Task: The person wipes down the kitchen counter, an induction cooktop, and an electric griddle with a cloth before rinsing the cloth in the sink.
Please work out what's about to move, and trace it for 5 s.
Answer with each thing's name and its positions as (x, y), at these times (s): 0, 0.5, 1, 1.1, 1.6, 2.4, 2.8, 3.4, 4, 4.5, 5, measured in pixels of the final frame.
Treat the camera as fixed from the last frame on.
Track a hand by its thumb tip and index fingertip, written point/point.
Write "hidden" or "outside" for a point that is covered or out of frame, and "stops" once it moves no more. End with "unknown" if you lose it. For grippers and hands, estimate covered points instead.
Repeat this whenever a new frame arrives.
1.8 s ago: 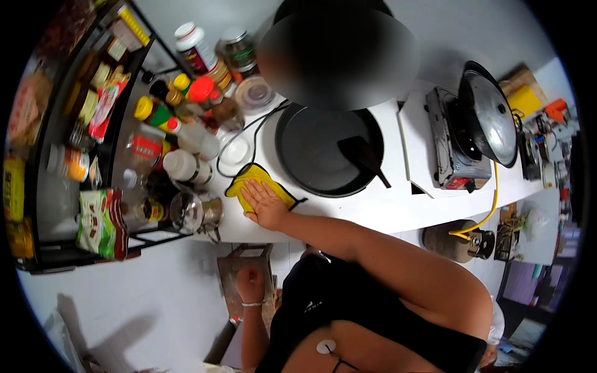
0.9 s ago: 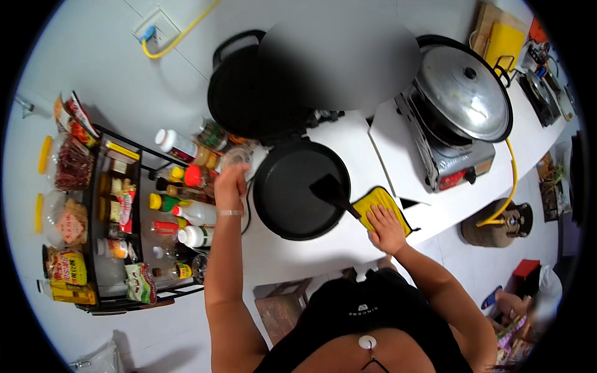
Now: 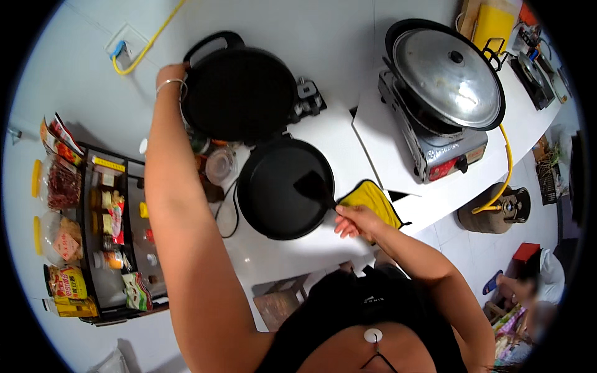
yellow cleaning cloth: (372, 201) (372, 201) (366, 207) (369, 206) (340, 165) (273, 189) (244, 221) (262, 242) (262, 201) (292, 217) (302, 222)
black electric griddle lid: (239, 93) (265, 163) (282, 185) (282, 187) (281, 181) stops
black spatula: (319, 190) (319, 204) (345, 210) stops
left hand: (190, 62)/(183, 68) (217, 179)/(208, 180) (276, 246)/(270, 239) (281, 251)/(274, 240) (302, 253)/(286, 242) (304, 251)/(291, 244) (309, 252)/(297, 248) (313, 248)/(295, 246) (315, 246)/(293, 243) (312, 247)/(290, 245) (311, 248)/(289, 246)
right hand: (340, 207)/(340, 220) (348, 213)/(352, 222) (369, 216)/(370, 203) (372, 230)/(369, 211) (340, 187)/(335, 174) (288, 196)/(267, 182) (260, 224)/(242, 220) (265, 244)/(268, 235) (283, 211)/(269, 208) (311, 222)/(313, 217) (318, 221)/(319, 216)

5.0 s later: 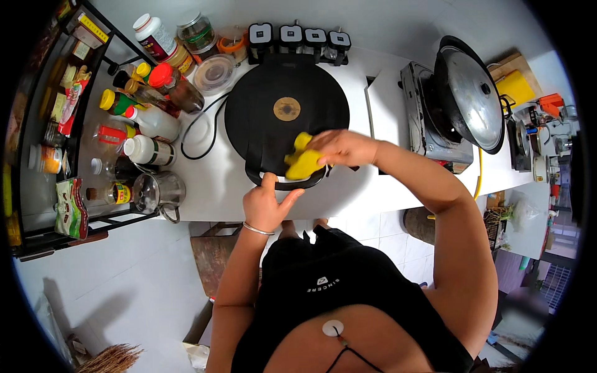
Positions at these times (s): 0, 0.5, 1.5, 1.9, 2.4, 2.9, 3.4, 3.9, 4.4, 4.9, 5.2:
yellow cleaning cloth: (304, 159) (336, 111) (345, 139) (300, 166) (288, 125) (241, 82) (237, 113) (235, 148) (252, 70) (292, 134) (316, 179)
left hand: (302, 192)/(276, 183) (298, 194)/(276, 185) (298, 192)/(277, 185) (250, 184)/(242, 164) (268, 194)/(248, 173) (296, 194)/(274, 184) (294, 190)/(273, 178) (298, 192)/(277, 183) (299, 193)/(275, 184) (289, 194)/(267, 185) (279, 197)/(262, 185)
right hand: (323, 163)/(321, 159) (348, 123)/(342, 111) (350, 146)/(356, 150) (312, 194)/(301, 177) (297, 98)/(288, 101) (240, 80)/(241, 79) (257, 174)/(260, 171) (251, 165)/(253, 164) (263, 77)/(254, 66) (314, 151)/(298, 148) (329, 184)/(318, 172)

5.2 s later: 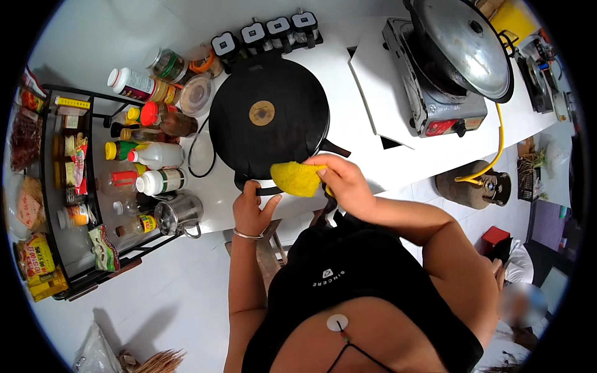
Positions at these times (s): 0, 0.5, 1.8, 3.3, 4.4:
yellow cleaning cloth: (298, 178) (304, 194) (308, 62) (368, 53) (342, 176)
left hand: (278, 198)/(259, 190) (267, 196)/(255, 193) (266, 197)/(256, 201) (270, 193)/(260, 196) (254, 201)/(234, 183)
right hand: (313, 180)/(297, 171) (314, 196)/(306, 191) (315, 71)/(310, 61) (366, 58)/(369, 46) (346, 203)/(337, 194)

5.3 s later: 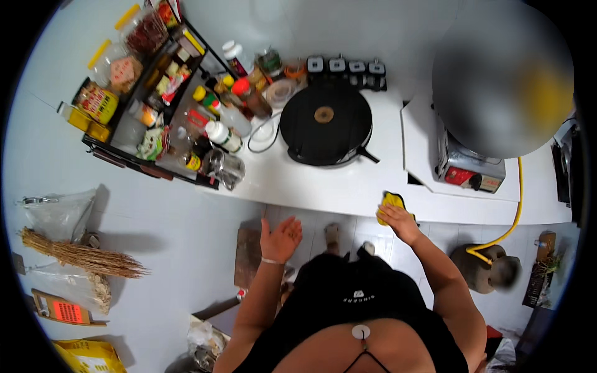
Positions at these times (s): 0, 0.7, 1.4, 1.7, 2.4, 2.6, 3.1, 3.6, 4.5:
yellow cleaning cloth: (391, 207) (409, 192) (382, 187) stops
left hand: (261, 219)/(292, 218) (292, 214)/(325, 221) (372, 292)/(387, 255) (371, 259)/(368, 242) (388, 253)/(391, 241) (403, 254)/(404, 245) (458, 282)/(457, 275) (453, 291)/(448, 285) (380, 220)/(376, 222)
right hand: (391, 221)/(381, 214) (405, 203)/(416, 184) (383, 250)/(371, 253) (430, 288)/(425, 284) (438, 354)/(441, 344) (434, 357)/(435, 353) (402, 362)/(405, 360) (431, 371)/(432, 368) (459, 325)/(456, 323)

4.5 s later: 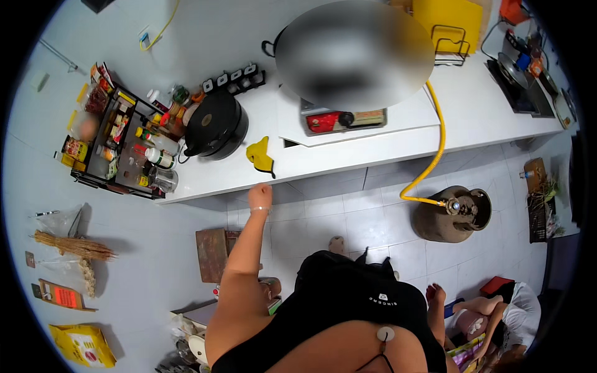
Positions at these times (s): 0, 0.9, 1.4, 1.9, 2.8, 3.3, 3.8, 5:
yellow cleaning cloth: (260, 155) (250, 111) (237, 68) (260, 21) (282, 44) outside hidden (233, 43)
left hand: (269, 186)/(268, 190) (231, 118)/(235, 113) (224, 71)/(223, 66) (255, 40)/(262, 32) (288, 53)/(294, 48) outside (287, 58)/(296, 53) (222, 38)/(230, 31)
right hand: (436, 284)/(433, 283) (396, 149)/(393, 146) (394, 146)/(392, 140) (400, 152)/(400, 148) (399, 153)/(400, 147) (400, 152)/(400, 147) (399, 150)/(399, 145) (394, 146)/(394, 142)

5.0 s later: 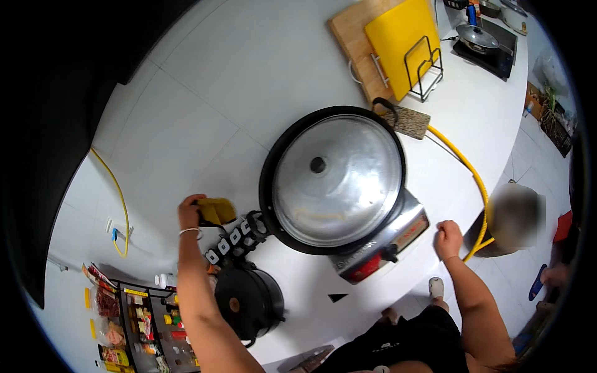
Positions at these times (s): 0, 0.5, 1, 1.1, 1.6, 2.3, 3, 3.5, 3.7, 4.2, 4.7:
yellow cleaning cloth: (215, 212) (420, 243) (516, 179) (508, 178) (418, 126) (303, 59) (263, 85) (341, 129) (346, 119) (354, 119) (330, 77)
left hand: (198, 207)/(202, 195) (409, 249)/(413, 221) (351, 323)/(337, 304) (355, 329)/(340, 306) (369, 327)/(342, 302) (372, 318)/(356, 305) (373, 312)/(364, 303) (372, 312)/(364, 306) (370, 313)/(363, 308) (367, 313)/(362, 310) (360, 319)/(355, 318)
right hand: (444, 232)/(442, 228) (440, 252)/(426, 257) (526, 164)/(514, 158) (519, 164)/(506, 158) (418, 113)/(409, 115) (301, 73)/(290, 63) (273, 89)/(257, 80) (351, 131)/(341, 131) (356, 125)/(346, 122) (359, 115)/(355, 111) (325, 84)/(320, 70)

